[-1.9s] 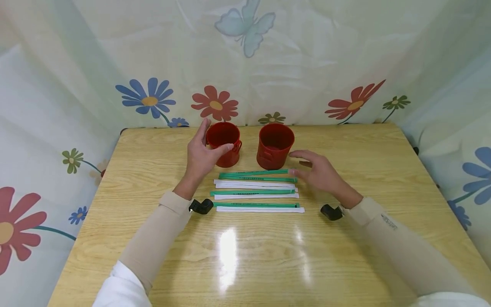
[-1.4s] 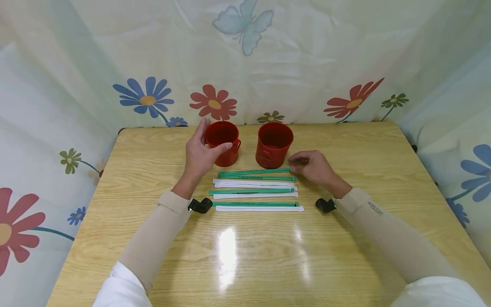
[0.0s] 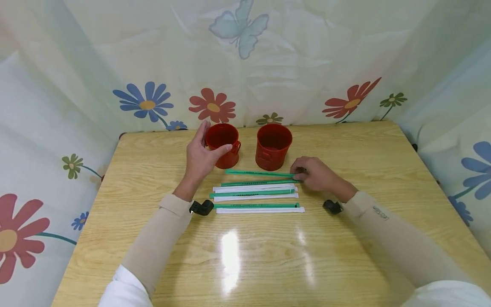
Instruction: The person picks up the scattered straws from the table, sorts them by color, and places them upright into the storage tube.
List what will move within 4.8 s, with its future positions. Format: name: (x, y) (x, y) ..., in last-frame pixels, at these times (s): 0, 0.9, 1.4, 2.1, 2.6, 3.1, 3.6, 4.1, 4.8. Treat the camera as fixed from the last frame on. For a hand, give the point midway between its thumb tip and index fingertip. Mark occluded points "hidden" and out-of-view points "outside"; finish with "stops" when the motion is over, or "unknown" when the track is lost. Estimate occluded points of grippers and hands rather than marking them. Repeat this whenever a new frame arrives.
green wrapped straw: (262, 174) (270, 144) (263, 128) (242, 89) (226, 85) (220, 91) (218, 92) (218, 101) (234, 120)
right hand: (304, 175) (287, 176) (275, 168) (250, 139) (235, 128) (231, 129) (229, 129) (230, 131) (244, 126)

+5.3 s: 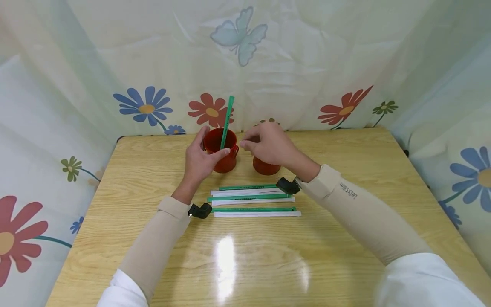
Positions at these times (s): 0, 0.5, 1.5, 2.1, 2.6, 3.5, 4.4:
green wrapped straw: (257, 187) (257, 187) (257, 187) (255, 187) (256, 186) (257, 170) (258, 131)
right hand: (252, 145) (282, 167) (292, 176) (292, 183) (292, 185) (292, 184) (276, 170)

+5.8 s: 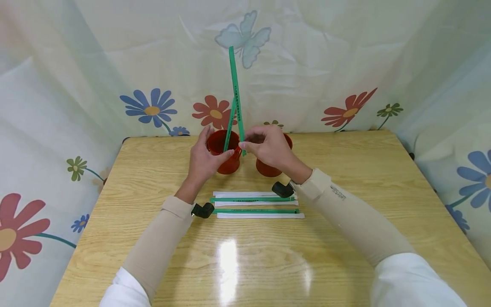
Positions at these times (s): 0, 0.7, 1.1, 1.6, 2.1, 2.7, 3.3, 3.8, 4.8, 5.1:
green wrapped straw: (238, 101) (235, 89) (239, 87) (239, 98) (244, 130) stops
right hand: (251, 143) (244, 131) (242, 127) (241, 133) (246, 137) (264, 168) (288, 198) (286, 200) (292, 204) (289, 202)

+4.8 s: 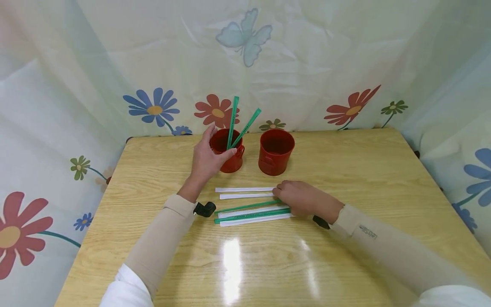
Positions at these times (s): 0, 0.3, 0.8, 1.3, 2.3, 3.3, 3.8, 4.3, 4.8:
green wrapped straw: (257, 206) (254, 196) (261, 159) (266, 128) (256, 95) (244, 103) (239, 103) (235, 110) (229, 121)
right hand: (295, 203) (291, 201) (285, 188) (271, 169) (250, 132) (243, 133) (241, 135) (238, 134) (250, 132)

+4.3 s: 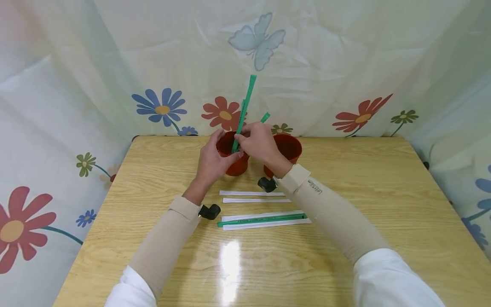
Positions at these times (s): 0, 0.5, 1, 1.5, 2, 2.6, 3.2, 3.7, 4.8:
green wrapped straw: (244, 113) (237, 123) stops
green wrapped straw: (262, 219) (262, 219) (262, 219) (262, 219) (261, 221) (261, 216) (267, 199) (270, 167) (271, 115)
right hand: (246, 137) (258, 136) (276, 169) (294, 209) (297, 218) (298, 218) (304, 213) (286, 193) (272, 154)

